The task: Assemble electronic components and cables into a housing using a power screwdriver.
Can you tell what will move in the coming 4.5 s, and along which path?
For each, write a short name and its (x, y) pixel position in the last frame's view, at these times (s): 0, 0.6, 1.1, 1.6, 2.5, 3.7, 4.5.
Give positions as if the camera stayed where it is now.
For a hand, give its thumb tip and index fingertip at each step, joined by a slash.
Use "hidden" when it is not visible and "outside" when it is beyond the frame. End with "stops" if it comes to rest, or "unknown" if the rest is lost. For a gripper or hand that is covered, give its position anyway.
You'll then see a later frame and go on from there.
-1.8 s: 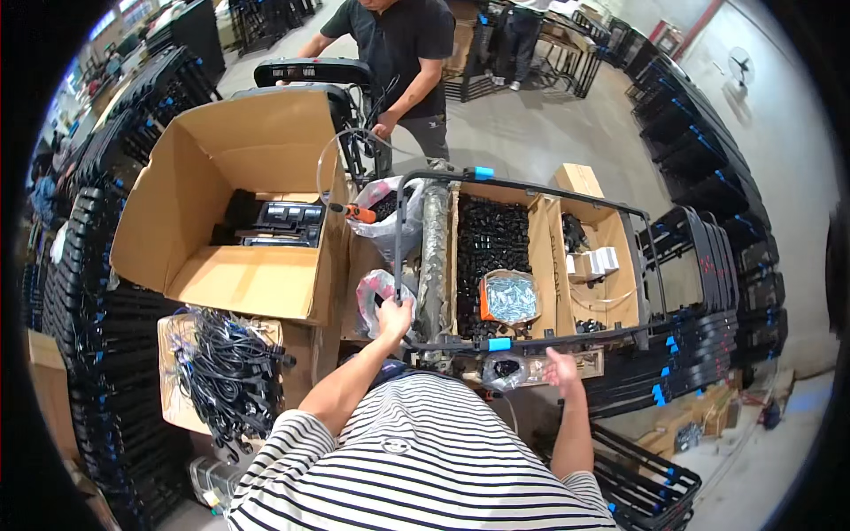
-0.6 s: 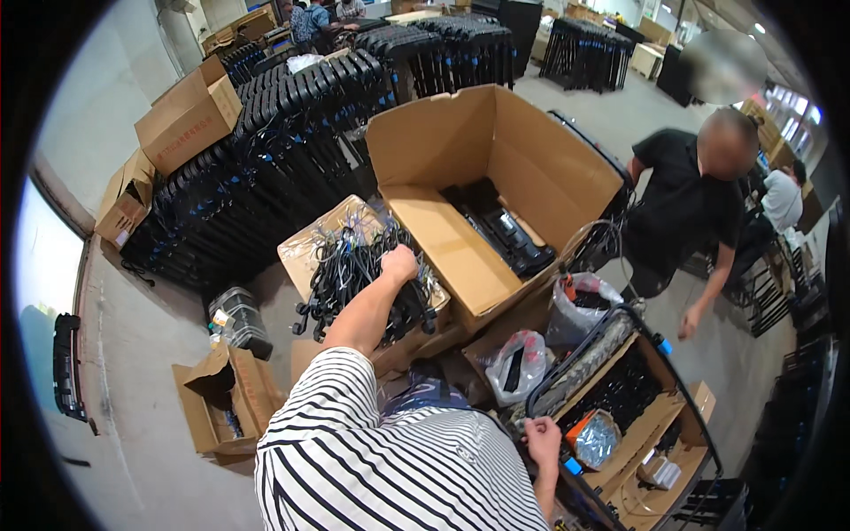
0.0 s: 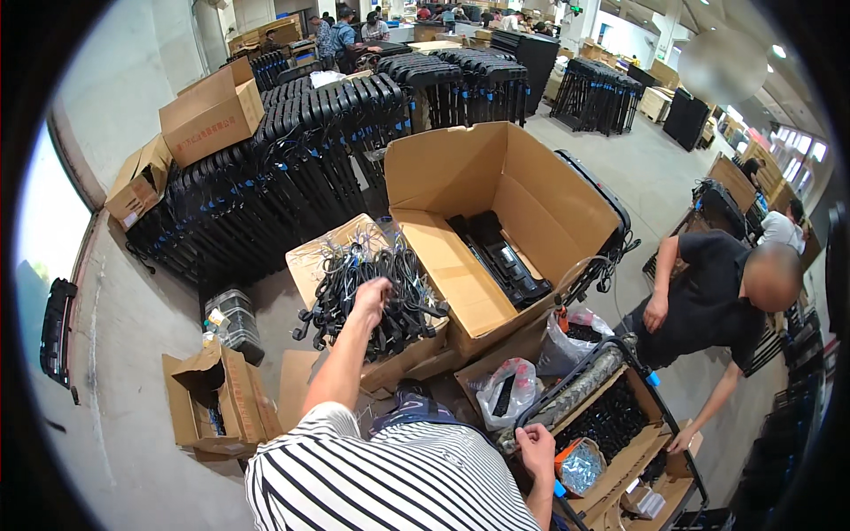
black coiled power cord: (377, 295) (405, 256) (555, 374) (564, 432) (571, 502) (491, 468) (498, 455)
left hand: (387, 288)/(390, 284) (412, 257)/(418, 250) (547, 376)/(535, 396) (563, 434)/(539, 439) (582, 496)/(605, 486) (500, 465)/(498, 461) (513, 446)/(523, 440)
right hand: (519, 431)/(522, 434) (498, 411)/(504, 410) (592, 350)/(573, 351) (679, 425)/(670, 426) (575, 505)/(567, 495) (496, 465)/(486, 464) (513, 452)/(501, 451)

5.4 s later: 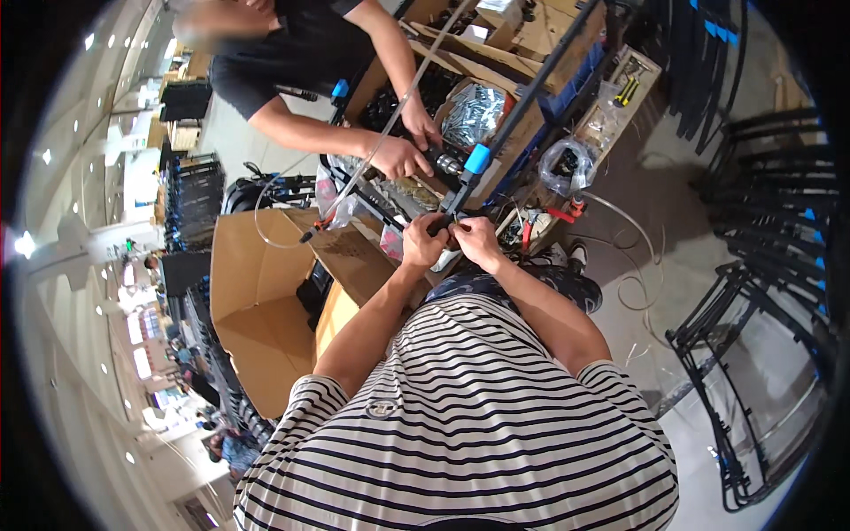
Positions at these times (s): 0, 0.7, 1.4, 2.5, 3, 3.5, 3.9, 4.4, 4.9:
black coiled power cord: (456, 234) (443, 233) (448, 235) (488, 250) (474, 230) (464, 226) (466, 231) (484, 232) (481, 242)
left hand: (444, 230)/(442, 214) (434, 228)/(431, 215) (439, 215)/(438, 215) (414, 192)/(413, 191) (364, 165)/(366, 166) (356, 175)/(355, 178) (459, 240)/(472, 242) (454, 228)/(460, 227) (457, 241)/(464, 240)
right hand: (451, 224)/(455, 233) (442, 224)/(443, 233) (449, 225)/(456, 223) (504, 272)/(512, 260) (480, 231)/(486, 215) (474, 236)/(477, 244) (454, 241)/(460, 247) (567, 171)/(565, 167) (572, 169)/(576, 172)

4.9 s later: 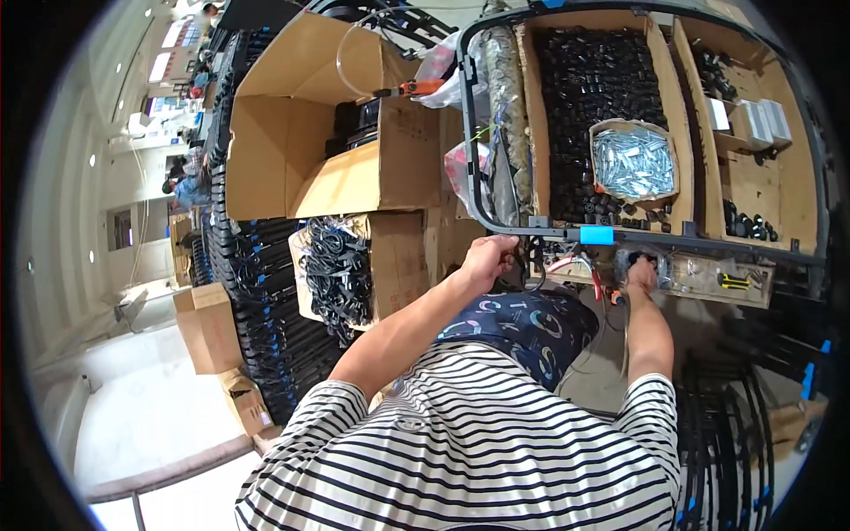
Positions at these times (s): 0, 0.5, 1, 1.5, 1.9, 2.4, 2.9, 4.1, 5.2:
black coiled power cord: (529, 262) (528, 263) (525, 264) (514, 275) (515, 294) (518, 297) (518, 284) (516, 278) (505, 288)
small black cable clip: hidden hidden hidden (625, 262) (519, 273) (517, 272) (521, 279) (523, 275) (501, 271)
left hand: (513, 238)/(518, 244) (516, 235)/(519, 242) (511, 238)/(513, 246) (505, 249)/(509, 255) (513, 270)/(516, 277) (513, 269)/(518, 275) (524, 271)/(529, 275) (515, 280)/(524, 274) (494, 275)/(503, 275)
right hand: (643, 258)/(643, 261) (636, 261)/(637, 264) (626, 255)/(628, 254) (625, 252)/(621, 252) (526, 274)/(523, 271) (521, 272)/(523, 263) (520, 295)/(530, 277) (518, 282)/(528, 274) (561, 257)/(579, 264)

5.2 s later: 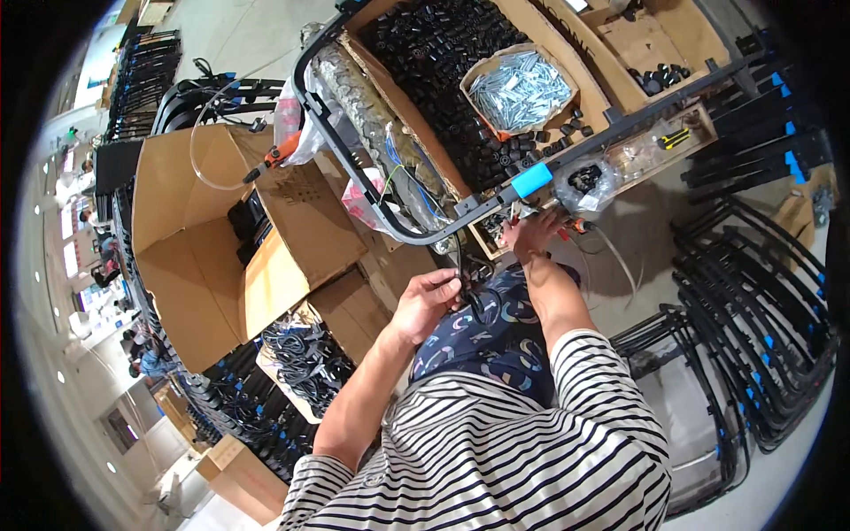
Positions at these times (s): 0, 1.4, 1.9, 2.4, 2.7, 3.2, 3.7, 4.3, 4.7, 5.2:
black coiled power cord: (475, 289) (489, 282) (499, 275) (495, 269) (509, 264) (515, 260) (517, 258) (514, 260) (511, 262) (493, 238)
small black cable clip: (461, 276) (470, 269) (481, 263) (482, 260) (487, 260) (491, 263) (489, 264) (485, 263) (483, 263) (466, 235)
red-handled pliers: hidden (551, 312) (534, 326) (519, 298) (519, 289) (525, 285) (516, 298) (515, 303) (513, 306) (497, 272)
left hand: (457, 285)/(466, 279) (464, 272)/(470, 266) (472, 264)/(480, 256) (477, 265)/(485, 255) (479, 265)/(487, 255) (481, 258)/(490, 252) (480, 255)/(491, 250) (480, 259)/(490, 252) (478, 259)/(489, 255) (445, 238)/(442, 222)
right hand: (509, 226)/(529, 221) (552, 317)/(545, 306) (531, 349)/(520, 341) (526, 336)/(516, 322) (532, 326)/(534, 310) (535, 318)/(541, 299) (528, 329)/(538, 299) (533, 340)/(544, 294) (531, 344)/(542, 297) (510, 304)/(523, 267)

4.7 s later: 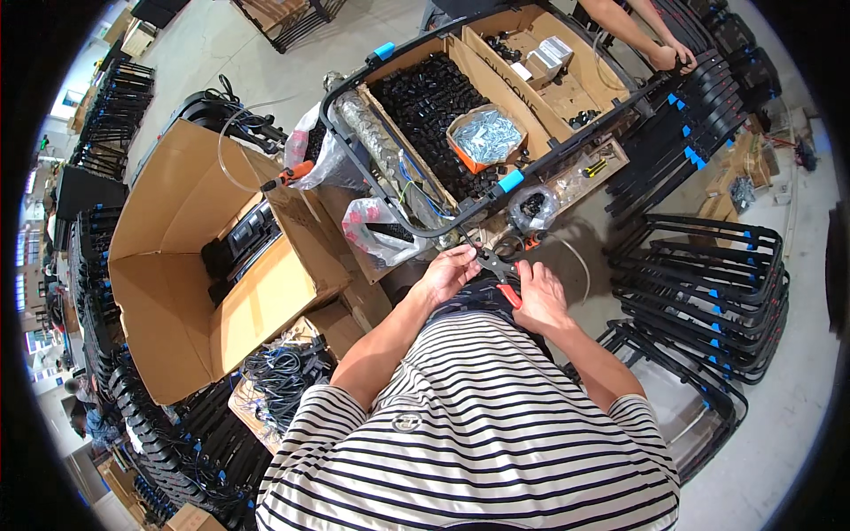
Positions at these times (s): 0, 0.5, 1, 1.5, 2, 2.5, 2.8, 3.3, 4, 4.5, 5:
black coiled power cord: (498, 246) (484, 228) stops
small black cable clip: (477, 250) (460, 233) (460, 228) (465, 228) hidden hidden hidden hidden hidden hidden hidden
red-handled pliers: (505, 279) (486, 261) (474, 255) (494, 245) (484, 252) (487, 261) (489, 259) (503, 257) hidden hidden hidden
left hand: (471, 249)/(478, 247) (444, 237)/(441, 224) (452, 232)/(447, 223) (462, 230)/(444, 226) (459, 238)/(442, 224) (462, 239)/(444, 227) (462, 235)/(445, 227) (462, 223)/(445, 212) (623, 174)/(575, 115) (615, 165)/(568, 129) (272, 208)/(272, 209)
right hand: (526, 305)/(527, 265) (499, 284)/(506, 251) (485, 276)/(498, 243) (510, 263)/(486, 254) (497, 274)/(477, 267) (498, 278)/(479, 275) (500, 276)/(483, 270) (509, 278)/(492, 271) (521, 255)/(515, 249) (523, 269)/(517, 263) (543, 280)/(544, 271)

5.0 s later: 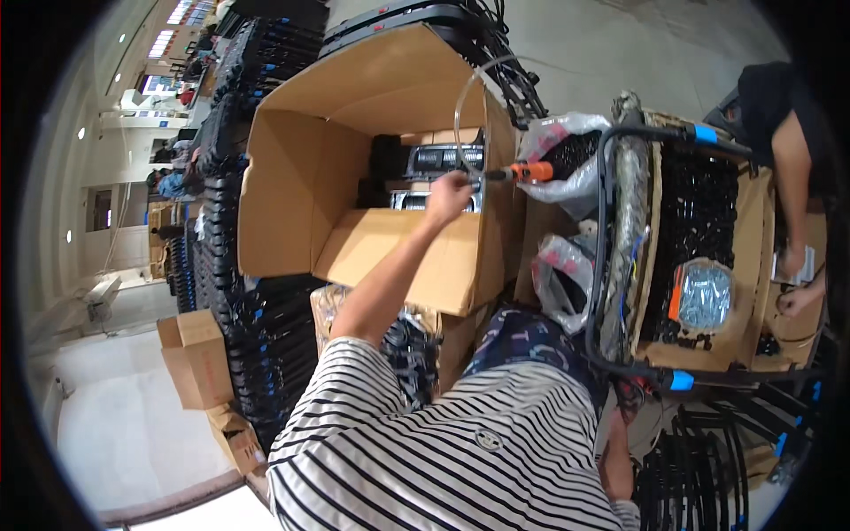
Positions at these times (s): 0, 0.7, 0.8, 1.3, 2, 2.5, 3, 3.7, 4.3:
black plastic housing cover: (428, 159) (415, 164) (406, 169) (435, 216) (615, 266) (616, 255) stops
orange power screwdriver: (632, 389) (648, 389) (650, 389) (659, 389) (647, 377) (653, 439) (646, 431) (692, 445) (701, 432)
left hand: (469, 187)/(469, 185) (398, 177)/(401, 171) (374, 184)/(378, 177) (386, 180)/(408, 174) (609, 190)/(604, 185) (545, 247)/(545, 249) (575, 295)/(574, 287) (571, 279)/(573, 284) (576, 337)/(562, 354)
right hand: (626, 402)/(633, 394) (611, 430)/(613, 427) (627, 441)/(625, 441) (662, 388)/(663, 383) (636, 367)/(642, 363) (657, 431)/(659, 428) (659, 428)/(652, 426) (710, 433)/(707, 428) (732, 419)/(727, 396)

